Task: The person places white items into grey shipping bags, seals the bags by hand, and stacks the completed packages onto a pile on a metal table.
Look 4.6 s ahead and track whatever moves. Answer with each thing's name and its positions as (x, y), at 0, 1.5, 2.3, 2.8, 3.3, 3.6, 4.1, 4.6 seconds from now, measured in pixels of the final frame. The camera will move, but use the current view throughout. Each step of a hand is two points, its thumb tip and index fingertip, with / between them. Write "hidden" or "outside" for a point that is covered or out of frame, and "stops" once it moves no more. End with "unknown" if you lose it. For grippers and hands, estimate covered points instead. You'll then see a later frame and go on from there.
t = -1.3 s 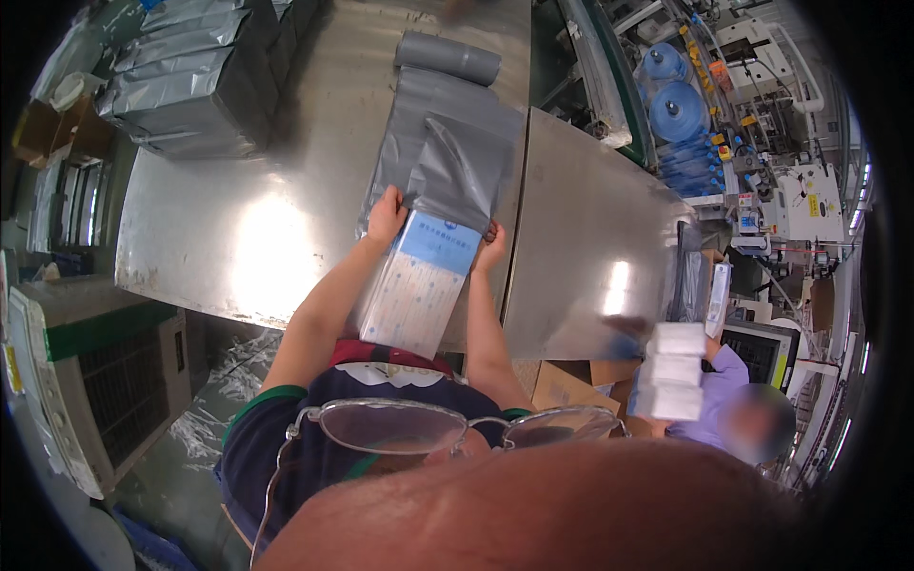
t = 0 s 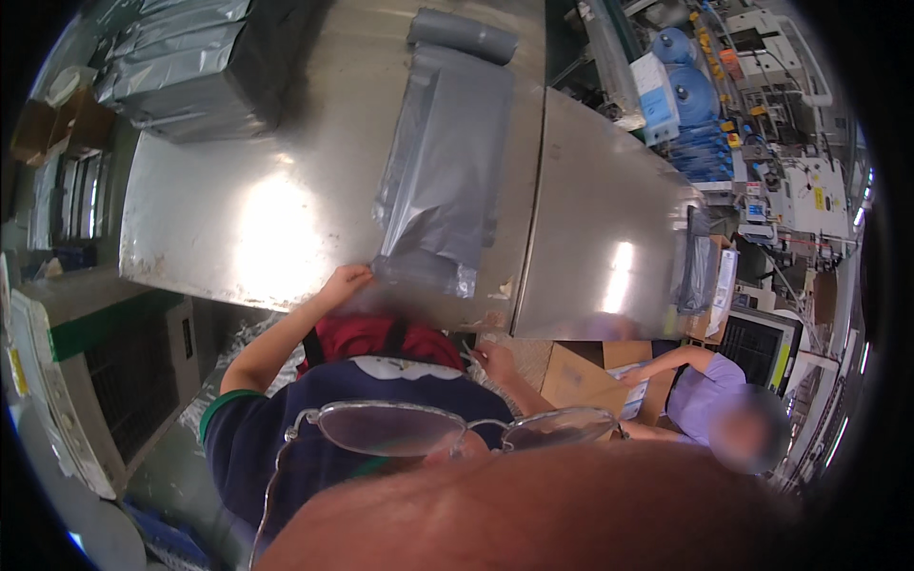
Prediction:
grey shipping bag: (440, 193) (449, 166) (265, 173) (195, 148) stops
grey shipping bag: hidden hidden (443, 142) (443, 142) (448, 132) (451, 129) (426, 231) (436, 188)
white and blue tissue pack: (654, 97) (654, 97) (624, 201) (448, 261) (427, 273) (427, 273) hidden hidden
left hand: (370, 277)/(372, 280) (385, 179)/(379, 173) (238, 188)/(251, 149) (298, 183)/(298, 153) (408, 195)/(411, 189) (419, 194)/(423, 186) (363, 300)/(363, 294) (374, 284)/(374, 290)
right hand: (466, 334)/(471, 324) (458, 240)/(456, 209) (622, 240)/(654, 209) (485, 284)/(471, 275) (441, 220)/(443, 202) (479, 201)/(500, 174) (447, 301)/(443, 298) (410, 289)/(414, 283)

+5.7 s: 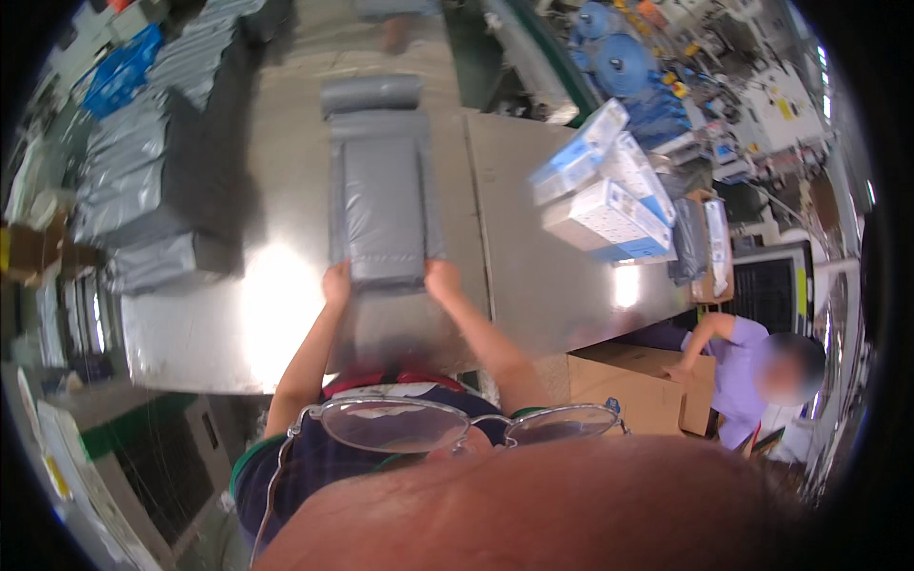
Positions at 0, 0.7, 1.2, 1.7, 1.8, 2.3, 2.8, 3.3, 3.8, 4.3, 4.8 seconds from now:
grey shipping bag: (384, 207) (381, 234) (176, 251) (143, 252) stops
grey shipping bag: hidden hidden (351, 192) (351, 192) (351, 192) (363, 192) (377, 195) (380, 257) (378, 248) (382, 238) (375, 215)
white and blue tissue pack: (621, 218) (619, 219) (441, 253) (373, 317) (379, 318) (398, 336) (401, 319) hidden hidden hidden hidden
left hand: (348, 258)/(343, 269) (379, 251)/(341, 214) (137, 271)/(145, 230) (282, 283)/(282, 269) (338, 283)/(341, 273) (368, 258)/(369, 249) (358, 262)/(355, 258) (363, 342)/(355, 348) (359, 351)/(364, 354) (345, 323)/(359, 311) (354, 263)/(344, 252)
right hand: (427, 265)/(427, 268) (605, 225)/(611, 185) (488, 287)/(484, 277) (407, 261)/(404, 235) (397, 248)/(401, 233) (414, 270)/(407, 240) (440, 254)/(442, 245) (465, 358)/(465, 357) (371, 340)/(376, 338) (454, 324)/(445, 313) (429, 265)/(429, 253)

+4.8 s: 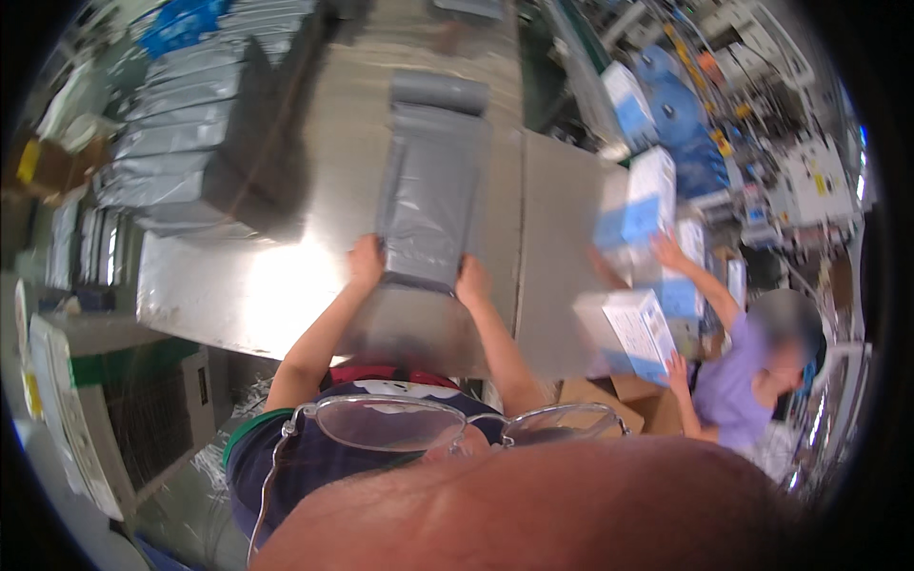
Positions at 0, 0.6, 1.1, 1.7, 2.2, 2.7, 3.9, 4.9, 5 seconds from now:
grey shipping bag: (428, 207) (205, 259) (208, 231) (203, 238) stops
grey shipping bag: hidden (436, 200) (436, 200) (436, 200) (445, 181) (441, 185) (436, 237) (435, 209) (433, 218)
white and blue tissue pack: (650, 196) (650, 196) (650, 196) (553, 210) (427, 306) (419, 321) hidden hidden hidden
left hand: (392, 248)/(384, 235) (163, 254)/(170, 226) (203, 264)/(200, 247) (327, 257)/(330, 247) (399, 260)/(403, 252) (418, 248)/(420, 240) (372, 330)/(372, 334) (399, 235)/(395, 219) (411, 222)/(419, 225)
right hand: (463, 269)/(466, 258) (406, 312)/(408, 280) (589, 244)/(617, 233) (586, 251)/(595, 216) (474, 252)/(474, 241) (471, 246)/(484, 223) (380, 324)/(385, 323) (466, 264)/(473, 241) (458, 279)/(472, 248)

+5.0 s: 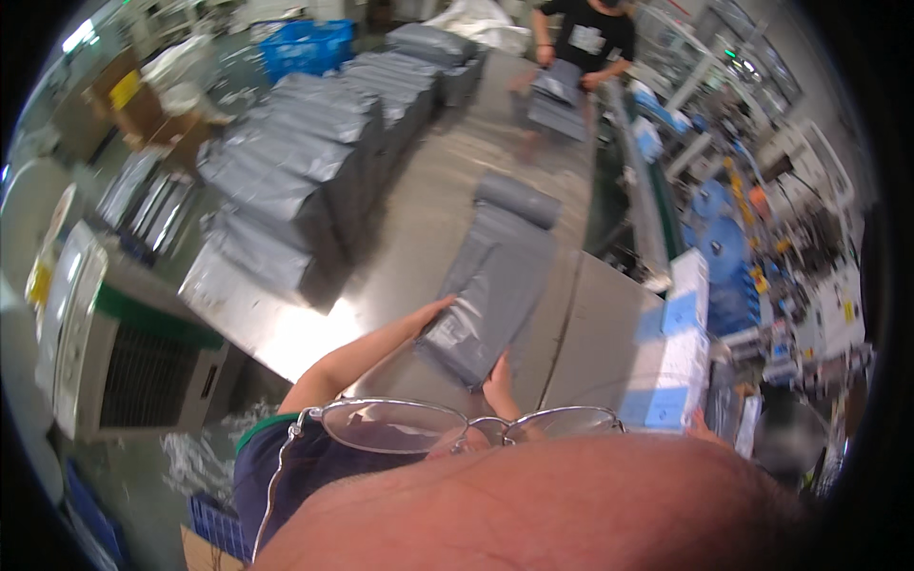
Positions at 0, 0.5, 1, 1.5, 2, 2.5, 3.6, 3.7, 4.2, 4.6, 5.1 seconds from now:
grey shipping bag: (478, 311) (266, 254) (223, 218) (233, 229) stops
grey shipping bag: hidden (492, 293) (492, 293) (492, 293) (492, 293) (494, 280) (477, 316) (456, 366) (479, 323) (472, 330) (480, 336)
white and blue tissue pack: hidden (647, 171) (647, 171) (704, 309) (674, 322) (485, 379) (452, 395) hidden hidden hidden hidden
left hand: (459, 309)/(464, 314) (197, 244)/(224, 200) (178, 222)/(174, 203) (357, 354)/(357, 344) (378, 346)/(380, 332) (427, 345)/(437, 336) (411, 373)/(410, 369) (389, 412)/(390, 408) (399, 400)/(400, 405) (397, 403)/(399, 406) (390, 399)/(401, 387)
right hand: (488, 372)/(508, 345) (382, 365)/(405, 307) (576, 373)/(602, 361) (671, 322)/(700, 319) (650, 354)/(670, 339) (494, 406)/(486, 392) (484, 397)/(486, 392) (469, 443)/(472, 438) (411, 398)/(415, 395) (454, 445)/(461, 433) (495, 515)/(494, 504)

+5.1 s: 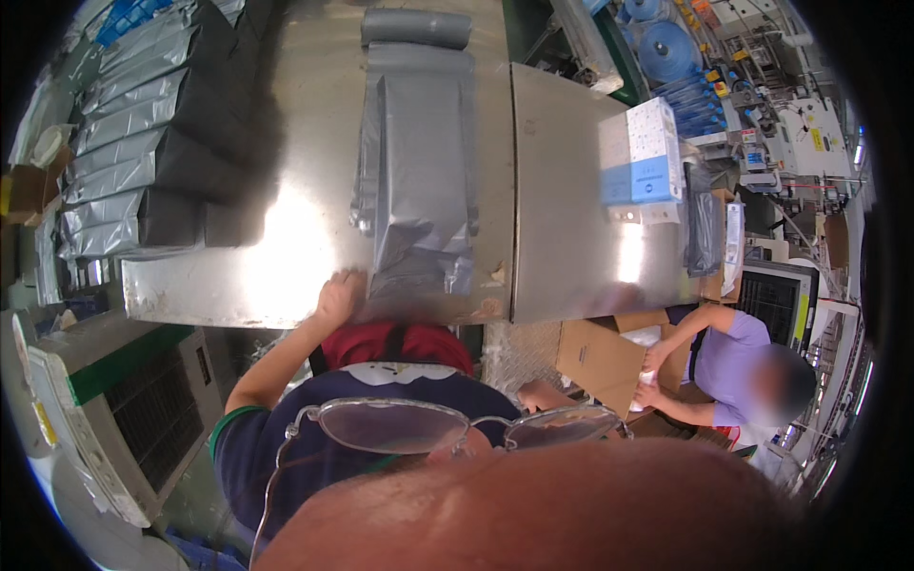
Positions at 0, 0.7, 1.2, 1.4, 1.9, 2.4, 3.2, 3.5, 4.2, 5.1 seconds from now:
grey shipping bag: (423, 186) (411, 152) (261, 278) (189, 266) (167, 281) stops
grey shipping bag: hidden hidden (413, 143) (413, 143) (413, 143) (413, 143) (420, 126) (419, 139) (419, 188) (418, 176)
white and blue tissue pack: (654, 150) (654, 150) (654, 150) (654, 150) (654, 194) (550, 171) (427, 279) (424, 265) hidden hidden
left hand: (358, 290)/(362, 273) (372, 197)/(368, 209) (218, 324)/(202, 274) (129, 278)/(129, 253) (193, 339)/(184, 338) (323, 236)/(325, 227) (408, 176)/(407, 171) (387, 204)/(381, 196) (372, 281)/(364, 287) (361, 258)/(371, 249)
right hand: (508, 364)/(503, 352) (454, 204)/(456, 206) (389, 276)/(390, 237) (407, 257)/(407, 225) (642, 212)/(676, 211) (590, 215)/(613, 171) (436, 180)/(439, 156) (471, 197)/(477, 182) (469, 333)/(476, 324) (469, 269)/(460, 255)

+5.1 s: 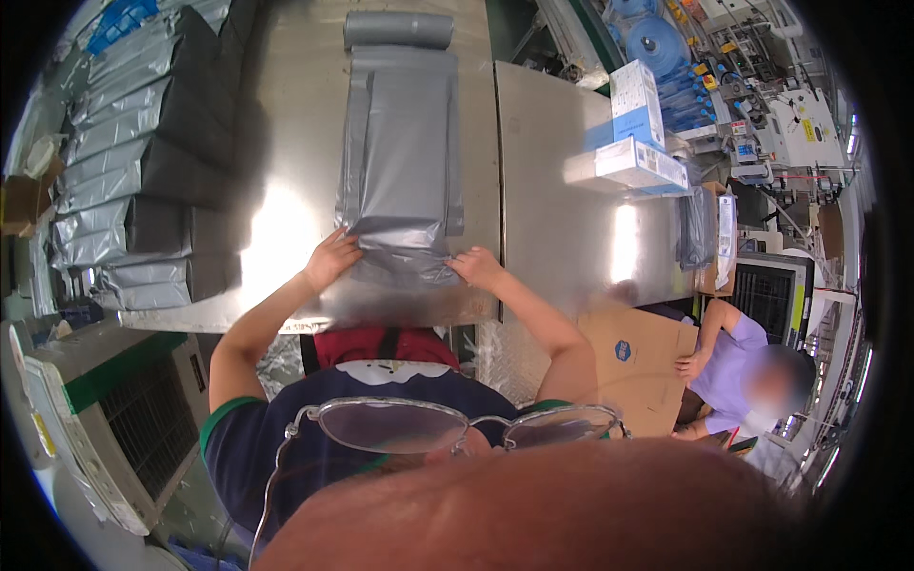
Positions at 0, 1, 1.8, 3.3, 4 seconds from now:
grey shipping bag: (404, 178) (266, 258) (120, 288) stops
white and blue tissue pack: (640, 166) (640, 166) (650, 176) (390, 278) (390, 278)
left hand: (349, 262)/(359, 253) (200, 323)/(184, 237) (204, 322)/(193, 320) (374, 207)/(378, 195) (389, 192)/(384, 191)
right hand: (458, 271)/(448, 257) (368, 248)/(377, 187) (613, 198)/(630, 163) (411, 208)/(420, 210) (423, 202)/(421, 181)

